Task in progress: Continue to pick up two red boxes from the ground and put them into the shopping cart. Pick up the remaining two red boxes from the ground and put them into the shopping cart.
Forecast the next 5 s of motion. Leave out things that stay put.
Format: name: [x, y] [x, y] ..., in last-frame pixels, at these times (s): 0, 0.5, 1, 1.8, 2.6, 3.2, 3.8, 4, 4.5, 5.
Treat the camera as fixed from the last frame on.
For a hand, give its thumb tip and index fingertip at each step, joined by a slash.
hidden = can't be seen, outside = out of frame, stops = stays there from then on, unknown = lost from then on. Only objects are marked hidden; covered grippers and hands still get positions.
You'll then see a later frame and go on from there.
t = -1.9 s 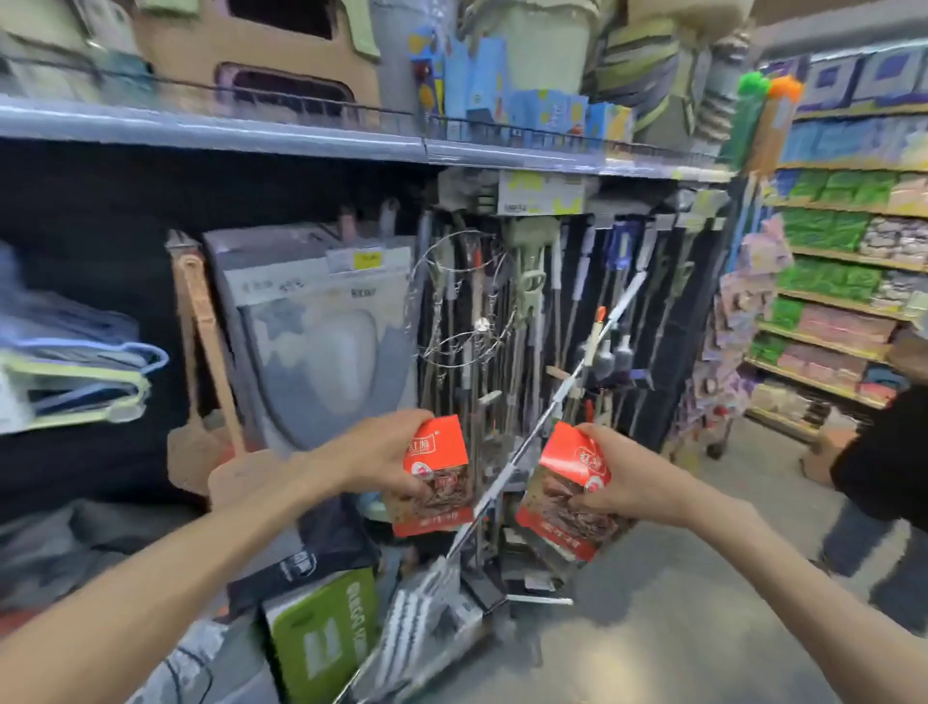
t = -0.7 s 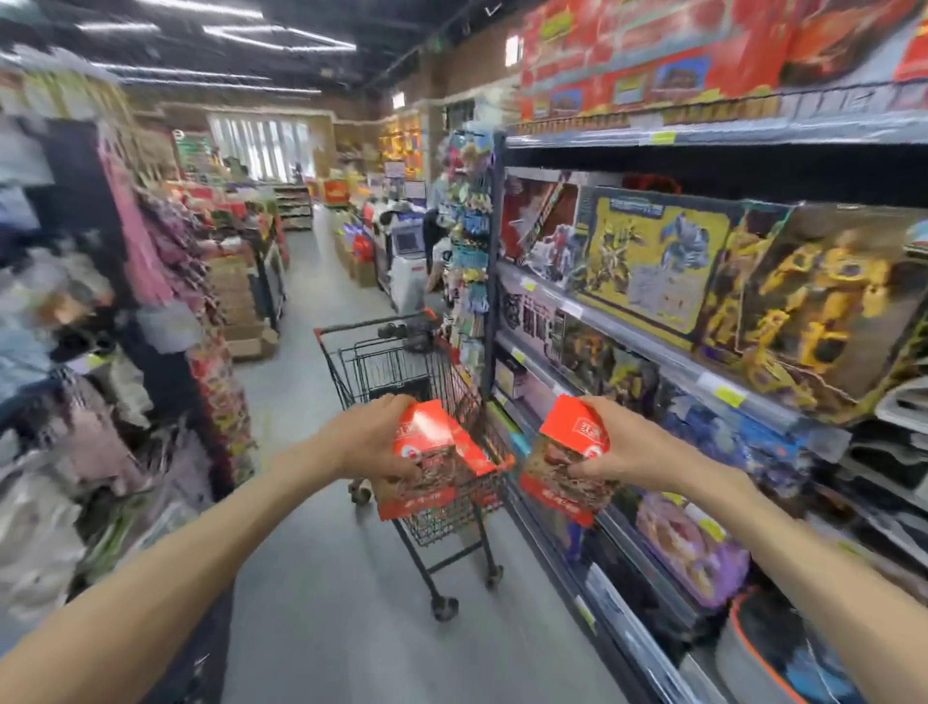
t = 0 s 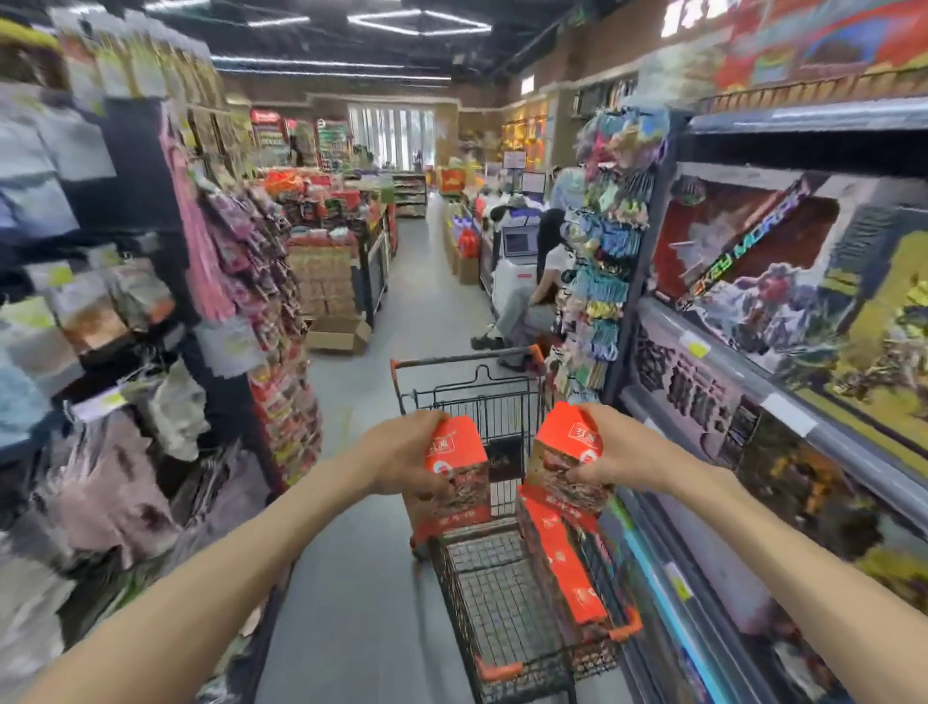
red box with food picture: [451, 478] [423, 374] [487, 384] [515, 463] [513, 494] [513, 497] [512, 462] [512, 462] hidden hidden
red box with food picture: [568, 464] [492, 373] [541, 398] [534, 480] [520, 516] [520, 526] [520, 503] [520, 503] hidden hidden
left hand: [454, 490]/[447, 419] [423, 385]/[435, 345] [485, 403]/[503, 377] [498, 475]/[528, 464] [500, 503]/[527, 491] [499, 503]/[526, 493] [549, 457]/[563, 459] [580, 445]/[606, 442] [686, 512]/[791, 543] unknown
right hand: [568, 479]/[567, 423] [491, 384]/[504, 354] [535, 409]/[562, 389] [517, 484]/[556, 482] [506, 529]/[536, 511] [508, 542]/[530, 525] [562, 478]/[585, 489] [595, 460]/[629, 476] [700, 570]/[818, 627] unknown

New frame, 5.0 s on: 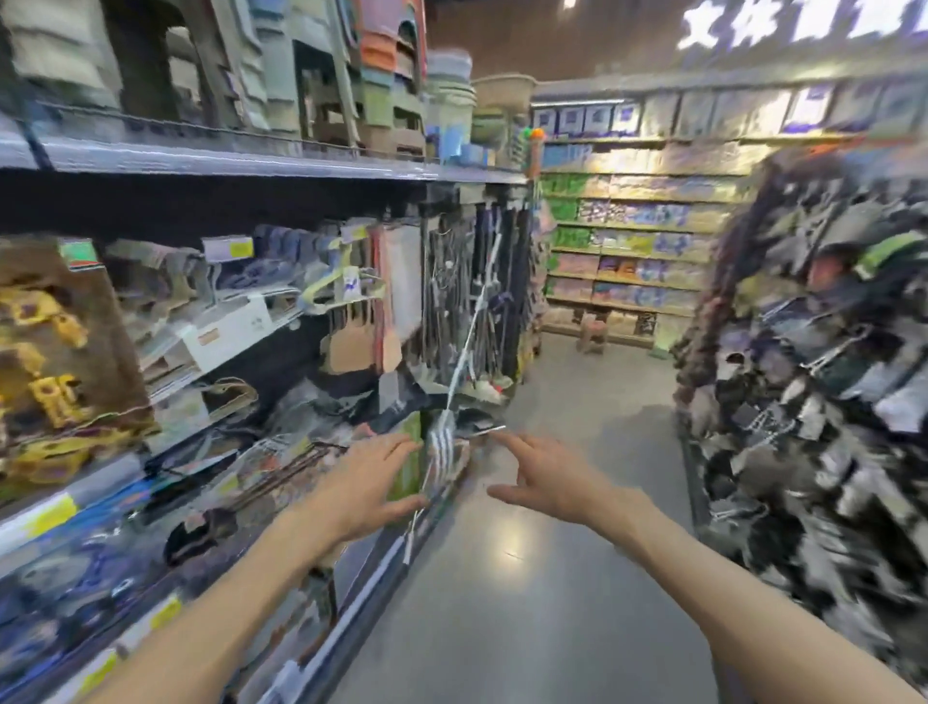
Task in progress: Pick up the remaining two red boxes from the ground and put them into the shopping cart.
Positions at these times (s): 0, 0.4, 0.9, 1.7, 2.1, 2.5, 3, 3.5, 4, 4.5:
red box with food picture: [530, 479] [530, 479] [530, 479] [530, 479] [530, 479] [530, 479] [530, 479] [539, 468] [538, 468] [571, 421]
red box with food picture: [582, 493] [582, 493] [582, 493] [582, 493] [582, 493] [582, 493] [582, 493] [580, 493] [581, 497] [608, 447]
left hand: [430, 497]/[421, 439] [523, 413]/[519, 380] [535, 354]/[531, 342] [532, 333]/[531, 330] [537, 362]/[534, 360] [538, 422]/[532, 420] [542, 469]/[531, 451] [541, 464]/[538, 455] [542, 463]/[541, 451] [573, 414]/[571, 407]
right hand: [490, 487]/[492, 430] [585, 414]/[593, 376] [594, 361]/[608, 339] [574, 337]/[585, 328] [574, 364]/[585, 364] [575, 423]/[586, 419] [574, 469]/[585, 462] [573, 478]/[587, 469] [573, 488]/[584, 478] [599, 435]/[610, 430]

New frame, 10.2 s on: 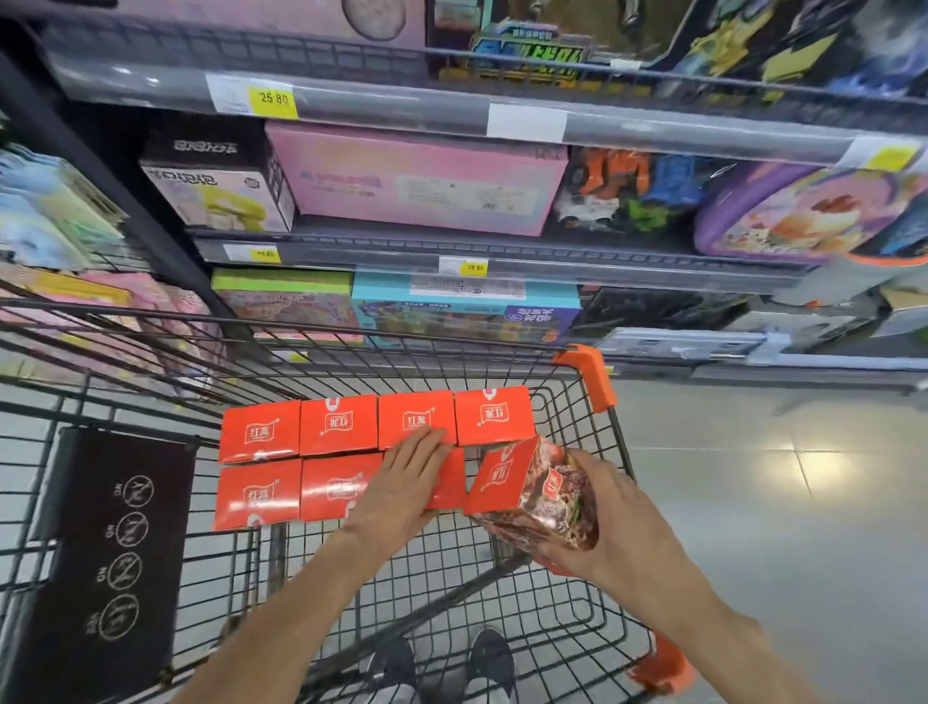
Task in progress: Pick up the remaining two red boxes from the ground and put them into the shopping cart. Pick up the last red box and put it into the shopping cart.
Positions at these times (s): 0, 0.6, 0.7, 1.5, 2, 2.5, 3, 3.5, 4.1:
red box with food picture: [534, 498] [510, 485] [515, 483] [521, 475] [524, 479] hidden hidden hidden hidden
left hand: [438, 513]/[446, 438] [505, 532]/[509, 423] [515, 530]/[520, 426] [522, 517]/[526, 439] [532, 497]/[525, 429] outside unknown
right hand: [535, 548]/[568, 445] [507, 545]/[535, 443] [509, 553]/[546, 428] [770, 554]/[817, 477] [748, 545]/[780, 473] outside unknown

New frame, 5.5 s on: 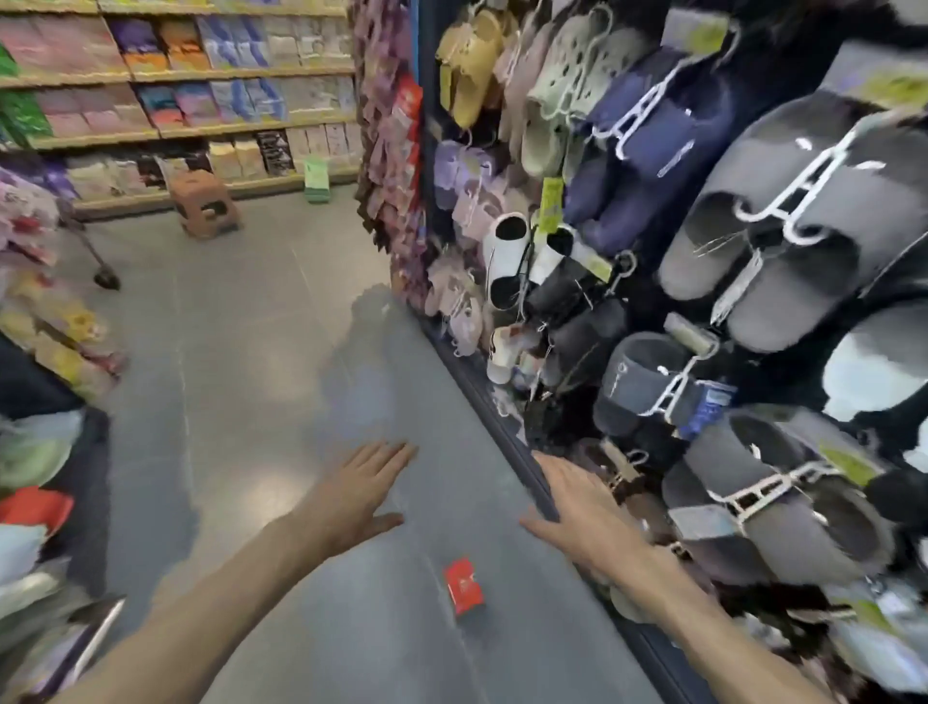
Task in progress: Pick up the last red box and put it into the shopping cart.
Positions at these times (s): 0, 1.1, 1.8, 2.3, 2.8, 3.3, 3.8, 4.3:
red box with food picture: [463, 588] [454, 582] [577, 578] outside hidden hidden hidden hidden
left hand: [406, 511]/[409, 441] [402, 598]/[404, 560] [481, 567]/[492, 510] outside unknown
right hand: [517, 519]/[534, 450] [442, 592]/[464, 572] [561, 585]/[596, 554] outside unknown

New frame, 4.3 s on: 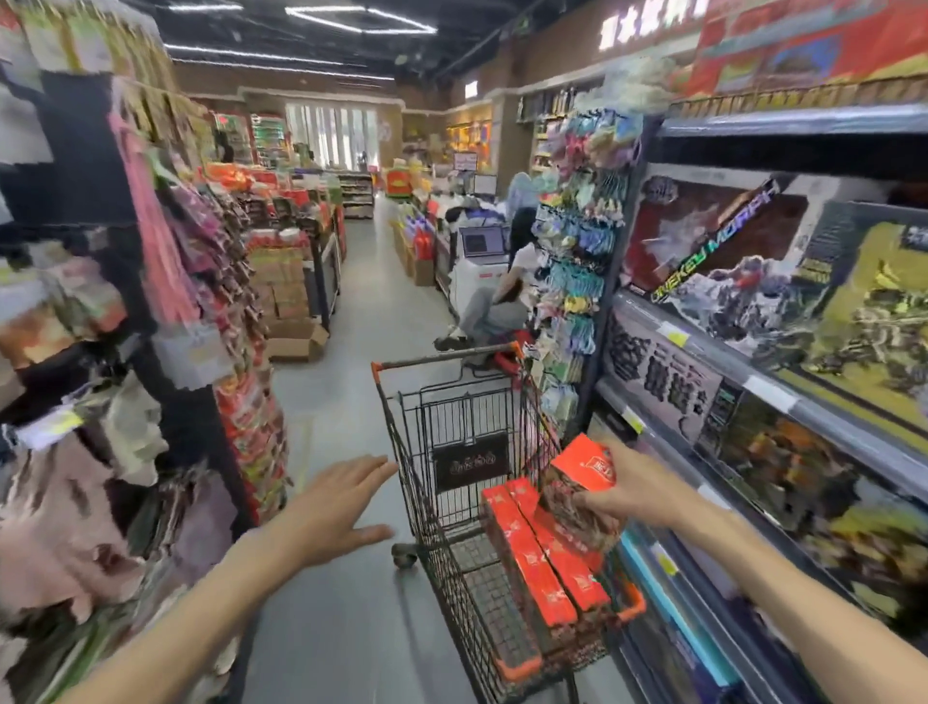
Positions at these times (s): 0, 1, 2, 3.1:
red box with food picture: [583, 494] [525, 416] [478, 464] [473, 498]
left hand: [398, 525]/[397, 458] [456, 371]/[482, 357] [471, 406]/[489, 394] [471, 417]/[486, 406]
right hand: [571, 502]/[593, 462] [510, 410]/[553, 412] [464, 465]/[495, 459] [461, 507]/[486, 492]

